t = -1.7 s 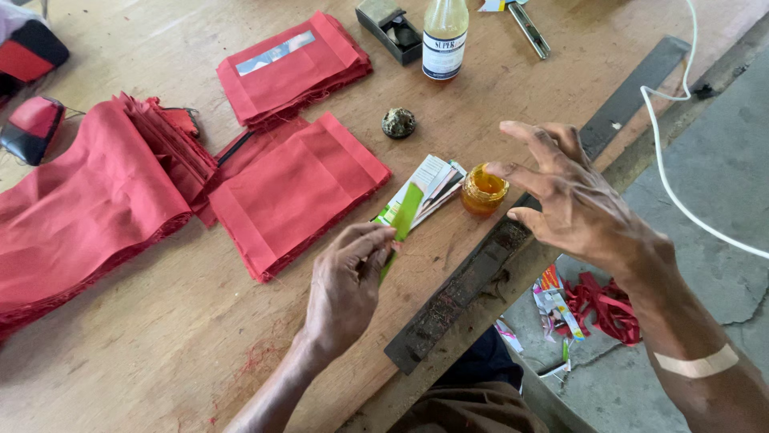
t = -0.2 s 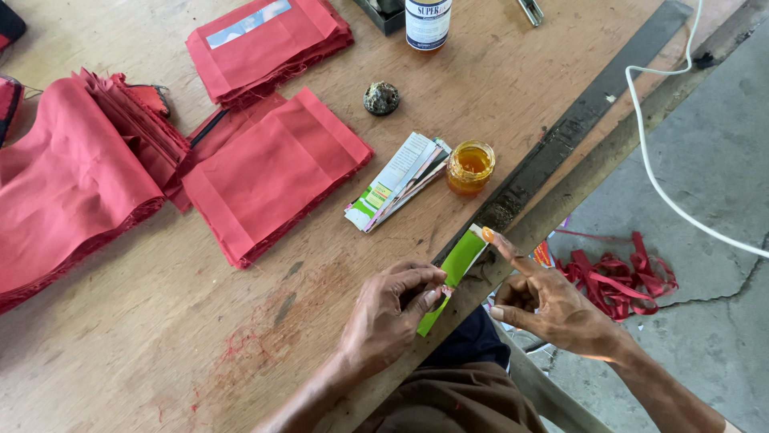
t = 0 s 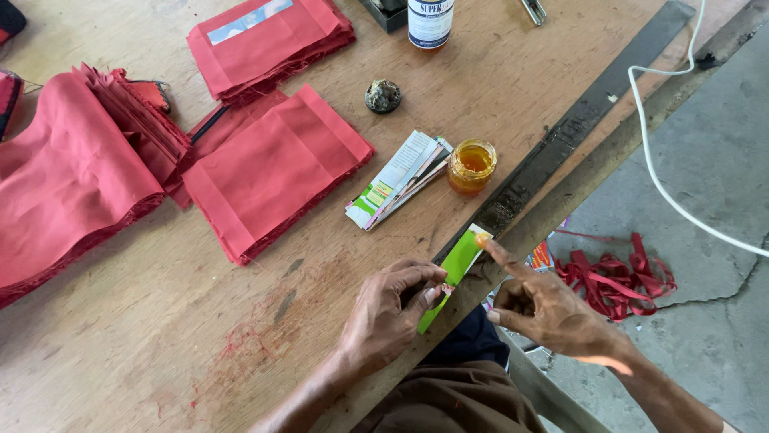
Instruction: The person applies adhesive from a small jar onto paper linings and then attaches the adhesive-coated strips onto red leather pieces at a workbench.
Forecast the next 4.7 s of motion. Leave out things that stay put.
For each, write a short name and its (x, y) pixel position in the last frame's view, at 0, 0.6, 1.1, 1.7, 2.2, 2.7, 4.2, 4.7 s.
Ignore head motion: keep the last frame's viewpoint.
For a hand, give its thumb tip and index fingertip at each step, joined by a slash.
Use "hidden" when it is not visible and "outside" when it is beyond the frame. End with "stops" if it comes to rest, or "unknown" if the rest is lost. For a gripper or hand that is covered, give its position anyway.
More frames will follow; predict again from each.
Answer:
printed paper strip with green back: (452, 274) (442, 271) (442, 271) (442, 271) (442, 271) (442, 271) (462, 257) (497, 264)
left hand: (438, 291)/(443, 276) (406, 355)/(380, 270) (400, 345)/(367, 280) (402, 349)/(370, 285) (403, 345)/(363, 280) (406, 342)/(380, 312) (397, 341)/(381, 297) (371, 302)/(360, 268)
right hand: (483, 319)/(485, 229) (466, 368)/(431, 290) (483, 326)/(477, 255) (477, 305)/(458, 208) (457, 359)/(415, 286) (466, 354)/(405, 304) (475, 273)/(476, 257) (530, 290)/(541, 266)

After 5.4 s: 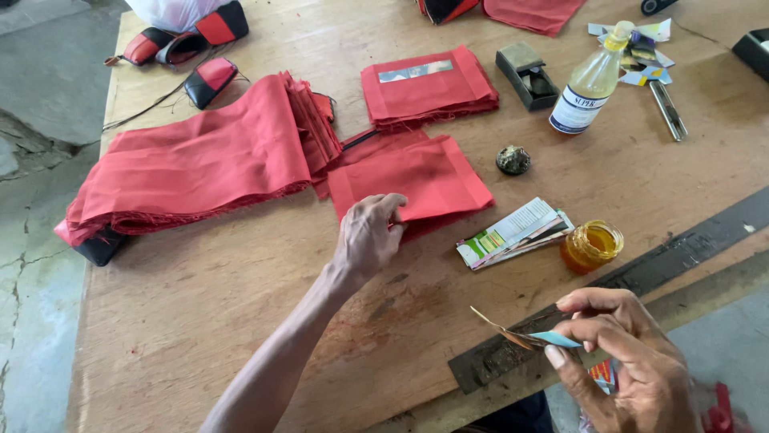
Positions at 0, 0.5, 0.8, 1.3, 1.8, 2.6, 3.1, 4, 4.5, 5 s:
printed paper strip with green back: (524, 337) (529, 332) (544, 329) (527, 330) (536, 332) (533, 333) (473, 358) (396, 318) (391, 300) (390, 301)
red rectangular piece with folded edges: (411, 184) (402, 172) (390, 280) (411, 341) (414, 343) (410, 343) (402, 338) stops
left hand: (403, 224)/(404, 198) (390, 220)/(394, 206) (391, 344)/(402, 329) outside/(412, 383) (342, 358)/(317, 299) (346, 394)/(307, 338) (366, 368)/(362, 337) (343, 346)/(335, 351) (344, 326)/(338, 330) (345, 323)/(339, 326)
right hand: (554, 348)/(561, 334) (567, 351)/(567, 329) (582, 343)/(580, 319) (564, 333)/(563, 311) (577, 336)/(576, 316) (566, 337)/(569, 322) (523, 362)/(513, 337) (454, 313)/(460, 305) (439, 295)/(449, 288) (440, 298)/(448, 290)

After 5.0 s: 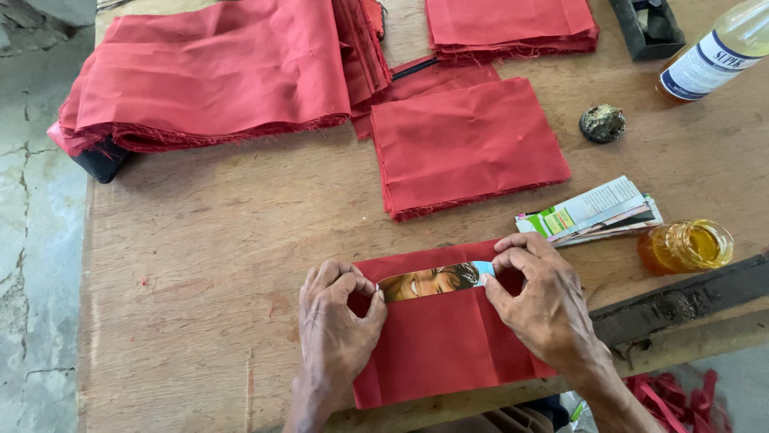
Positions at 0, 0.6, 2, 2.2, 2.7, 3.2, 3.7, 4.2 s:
left hand: (377, 295)/(370, 299) (295, 279)/(261, 257) (377, 297)/(309, 248) (376, 298)/(310, 249) (373, 297)/(311, 250) (476, 320)/(454, 264) (393, 331)/(356, 286) (354, 297)/(330, 251)
right hand: (487, 282)/(498, 275) (581, 245)/(612, 210) (515, 281)/(554, 221) (521, 267)/(561, 216) (433, 338)/(447, 272) (497, 313)/(511, 254) (417, 333)/(423, 271) (480, 304)/(497, 236)

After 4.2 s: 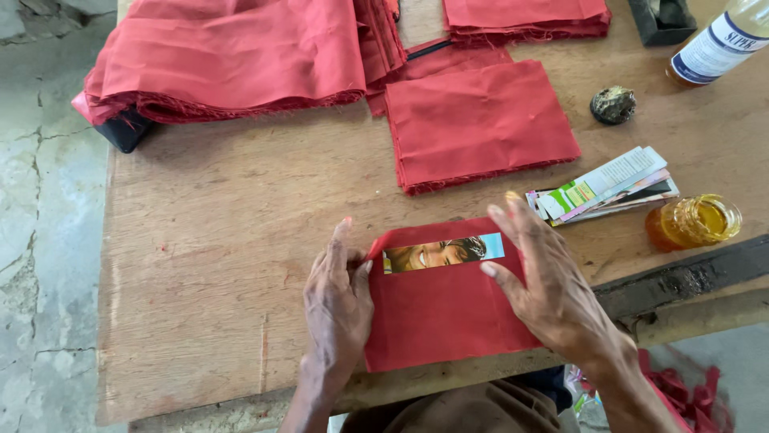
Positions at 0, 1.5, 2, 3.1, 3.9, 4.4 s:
printed paper strip with green back: (443, 253) hidden (363, 199) (300, 163) (300, 163) (397, 274)
red rectangular piece with folded edges: (449, 293) (645, 331) (367, 236) (310, 192) (310, 192) (400, 308)
left hand: (366, 264)/(343, 219) (540, 337)/(513, 247) (285, 216)/(243, 173) (375, 272)/(383, 245) (372, 259)/(376, 266) (396, 320)/(388, 311)
right hand: (489, 268)/(505, 202) (662, 281)/(674, 233) (452, 198)/(456, 143) (513, 261)/(542, 196) (512, 299)/(532, 237) (474, 267)/(498, 197)

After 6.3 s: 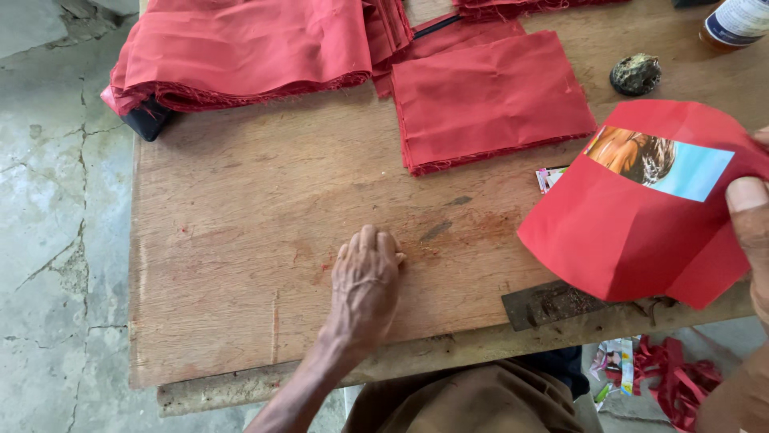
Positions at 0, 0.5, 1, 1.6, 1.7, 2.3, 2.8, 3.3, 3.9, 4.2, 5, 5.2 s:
printed paper strip with green back: hidden hidden (625, 204) (611, 223) (625, 269) (482, 233) (391, 218) (391, 218) (391, 218) (303, 190) (306, 138) (302, 140)
red rectangular piece with folded edges: hidden hidden (631, 239) (630, 249) (639, 287) (486, 269) (403, 249) (403, 249) (403, 249) (356, 230) (315, 166) (308, 170)
left hand: (397, 253)/(393, 256) (383, 251)/(380, 214) (390, 261)/(393, 252) (321, 211)/(342, 240) (356, 206)/(378, 213) (423, 243)/(376, 174) (346, 213)/(279, 151) (378, 259)/(334, 210) (404, 315)/(411, 307) (466, 342)/(470, 327) (458, 350)/(468, 311) (381, 275)/(385, 271)

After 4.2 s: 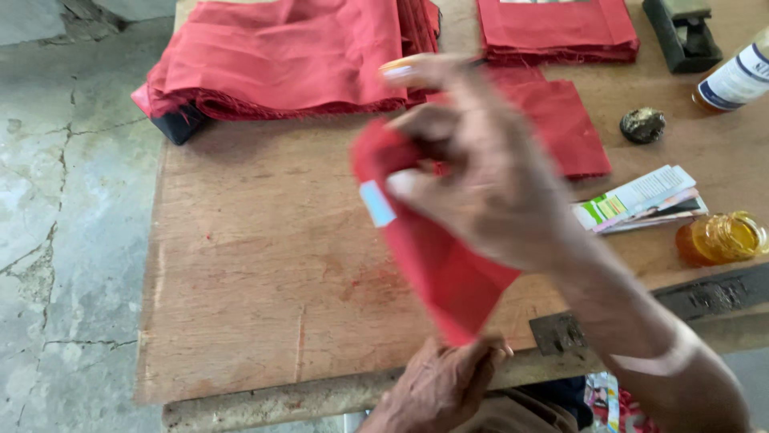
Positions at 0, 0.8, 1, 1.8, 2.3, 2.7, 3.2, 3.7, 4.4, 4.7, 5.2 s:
printed paper strip with green back: (380, 204) (337, 153) stops
red rectangular piece with folded edges: (439, 247) (347, 182) stops
dark crusty ball-shaped lump: (642, 125) (642, 125) (642, 125) (642, 125) (642, 125) (642, 125) (646, 110) (481, 271) (465, 266) stops
left hand: (495, 361)/(500, 346) (488, 369)/(500, 331) (410, 292)/(415, 289) (370, 273)/(362, 246) (463, 304)/(454, 254) (482, 286)/(471, 257) (436, 253)/(493, 254) (496, 292)/(473, 252) (487, 294)/(459, 232) (462, 257)/(465, 244) (466, 254)/(464, 238)
right hand: (395, 174)/(387, 74) (399, 134)/(415, 95) (398, 138)/(417, 91) (418, 147)/(420, 99) (467, 315)/(464, 220) (594, 192)/(619, 146) (655, 95)/(682, 47) (507, 254)/(507, 202) (485, 301)/(522, 206) (476, 291)/(520, 221) (502, 288)/(549, 212)

